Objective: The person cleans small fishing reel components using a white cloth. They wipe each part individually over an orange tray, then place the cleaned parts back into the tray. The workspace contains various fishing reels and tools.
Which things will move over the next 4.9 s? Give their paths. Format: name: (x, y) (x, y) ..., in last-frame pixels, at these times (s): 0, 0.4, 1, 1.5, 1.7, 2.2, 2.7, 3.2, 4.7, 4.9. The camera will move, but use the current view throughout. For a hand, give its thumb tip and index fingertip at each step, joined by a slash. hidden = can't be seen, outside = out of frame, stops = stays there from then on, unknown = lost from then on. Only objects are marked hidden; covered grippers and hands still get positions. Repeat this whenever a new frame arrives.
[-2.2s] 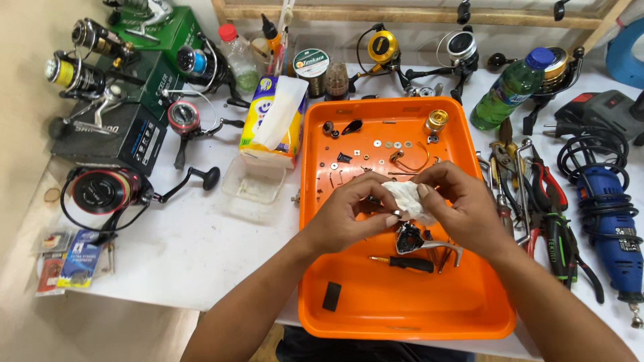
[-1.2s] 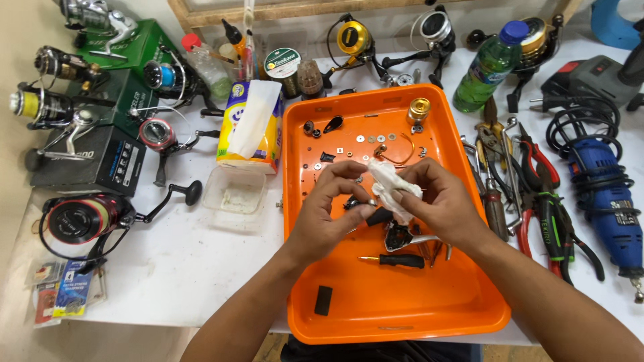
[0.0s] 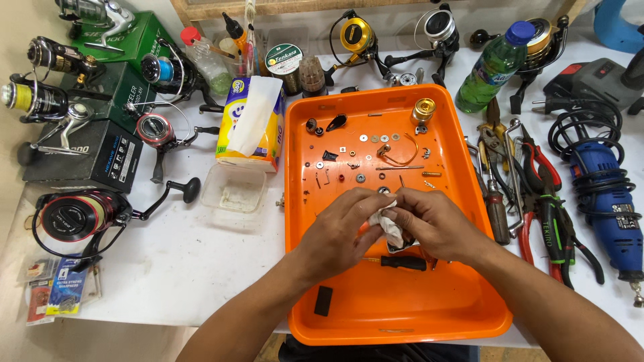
left hand: (383, 223)/(392, 197) (382, 223)/(387, 222) (378, 216)/(383, 207) (384, 217)/(392, 205) (385, 220)/(389, 203) (386, 217)/(396, 202) (387, 223)/(391, 203) (387, 221)/(392, 204) (380, 212)/(386, 202) (379, 213)/(383, 205)
right hand: (387, 212)/(384, 221) (388, 213)/(373, 224) (392, 210)/(379, 218) (386, 218)/(377, 222) (394, 211)/(382, 218) (390, 213)/(381, 209) (390, 211)/(389, 222) (390, 211)/(395, 223) (400, 200)/(381, 212) (398, 201)/(377, 215)

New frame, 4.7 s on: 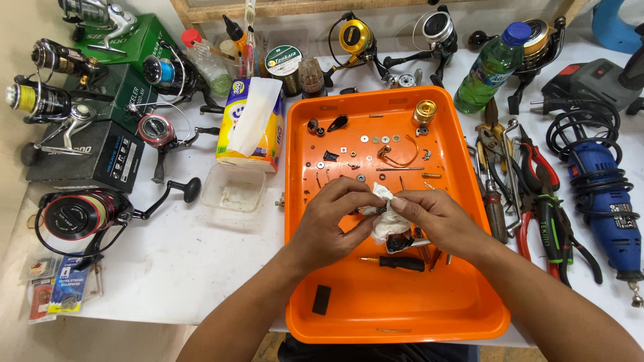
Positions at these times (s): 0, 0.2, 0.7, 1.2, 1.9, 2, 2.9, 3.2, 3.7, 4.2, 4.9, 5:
left hand: (377, 211)/(383, 201) (376, 212)/(380, 204) (376, 215)/(379, 203) (374, 211)/(374, 200) (371, 211)/(372, 200) (374, 214)/(377, 205) (381, 222)/(383, 199) (383, 228)/(377, 183) (384, 229)/(381, 188) (382, 225)/(378, 200) (376, 215)/(366, 208) (376, 213)/(367, 204)
right hand: (398, 199)/(379, 211) (396, 200)/(375, 214) (402, 207)/(382, 208) (397, 214)/(375, 203) (392, 209)/(380, 209) (390, 208)/(381, 216) (396, 207)/(394, 219) (387, 215)/(388, 217) (393, 209)/(391, 221) (388, 220)/(385, 217) (395, 213)/(381, 212) (393, 214)/(381, 211)

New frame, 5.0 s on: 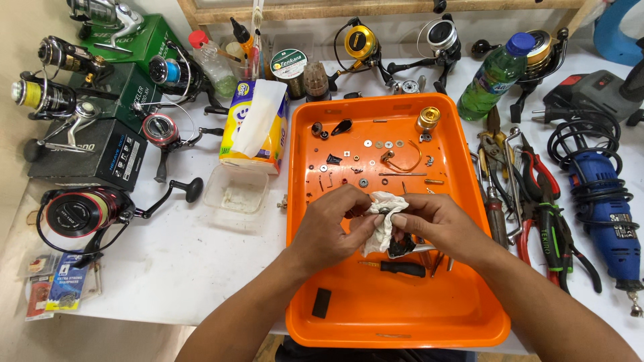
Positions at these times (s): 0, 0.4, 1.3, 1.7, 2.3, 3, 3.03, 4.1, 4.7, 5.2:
crumpled white cloth: (382, 218) (389, 220) (395, 219) (400, 217) (404, 211) (403, 210) (402, 212) (402, 219) (394, 212) (379, 212)
left hand: (380, 217)/(371, 208) (377, 220)/(386, 210) (386, 223)/(389, 220) (388, 224)/(401, 216) (389, 228)/(409, 202) (382, 226)/(400, 203) (383, 226)/(400, 205) (389, 240)/(408, 199) (410, 263)/(407, 198) (386, 222)/(393, 216)
right hand: (396, 219)/(384, 215) (393, 220)/(390, 225) (392, 231)/(396, 224) (397, 228)/(399, 219) (402, 212)/(403, 204) (404, 211)/(400, 200) (403, 212)/(399, 202) (393, 223)/(392, 212) (397, 210)/(396, 208) (390, 225)/(392, 224)

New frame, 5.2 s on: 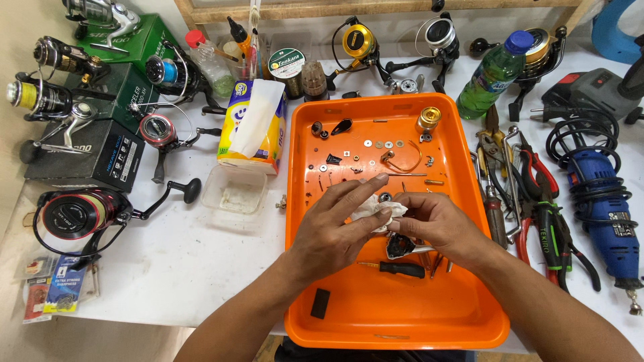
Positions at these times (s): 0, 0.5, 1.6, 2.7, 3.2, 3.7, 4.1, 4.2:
crumpled white cloth: (378, 212) (380, 222) (384, 227) (380, 233) (389, 232) stops
left hand: (385, 222)/(392, 216) (390, 233)/(389, 228) (383, 220)/(385, 212) (376, 216)/(378, 209) (383, 222)/(389, 211) (384, 221)/(387, 208) (383, 224)/(382, 215) (384, 226)/(384, 218)
right hand: (389, 225)/(391, 224) (383, 235)/(379, 230) (398, 218)/(387, 221) stops

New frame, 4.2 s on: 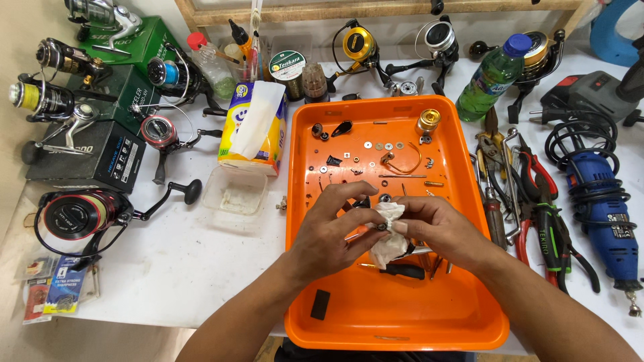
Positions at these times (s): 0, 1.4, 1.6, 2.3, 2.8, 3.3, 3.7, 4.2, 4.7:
crumpled white cloth: (389, 234) (396, 235) (398, 239) (408, 227) (410, 212) (407, 216) (400, 218) (402, 218) (411, 221)
small round metal reel part: (381, 226) hidden hidden (379, 220) (376, 221) (378, 224) (374, 213) stops
left hand: (383, 226)/(382, 218) (379, 221)/(388, 213) (378, 225)/(391, 210) (380, 229)/(381, 213) (378, 230)/(374, 214) (378, 230)/(380, 208) (375, 224)/(374, 202) stops
right hand: (395, 225)/(386, 225) (385, 228)/(385, 214) (392, 228)/(384, 225) (395, 220)/(390, 208) (400, 214)/(396, 201) (393, 213)/(389, 205) (381, 230)/(383, 201) (388, 218)/(383, 210) (388, 218)/(386, 211)

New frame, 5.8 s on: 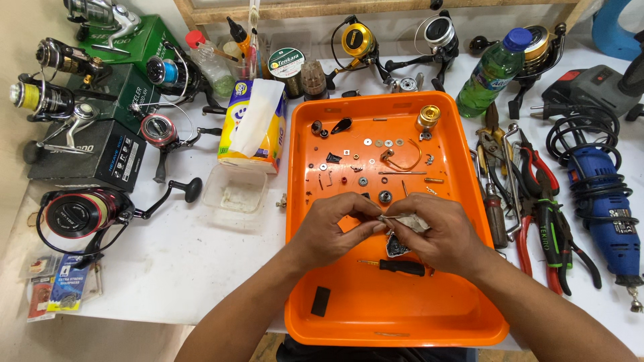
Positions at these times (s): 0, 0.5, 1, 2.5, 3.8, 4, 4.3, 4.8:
crumpled white cloth: (408, 223) (401, 228) (406, 220) (410, 218) (415, 221) (425, 201) (408, 206) (300, 207)
small round metal reel part: (381, 218) (379, 216) hidden (382, 219) (375, 216) (346, 194) (323, 179) (264, 159)
left hand: (381, 226)/(380, 213) (377, 219)/(379, 207) (380, 224)/(383, 219) (381, 224)/(381, 216) (376, 228)/(373, 212) (348, 202)/(342, 189) (319, 185)/(319, 171) (258, 166)/(258, 151)
right hand: (390, 222)/(384, 211) (388, 223)/(381, 213) (393, 224)/(387, 222) (392, 222)/(386, 214) (397, 227)/(392, 222) (408, 203)/(407, 193) (395, 203)/(386, 185) (302, 217)/(284, 199)

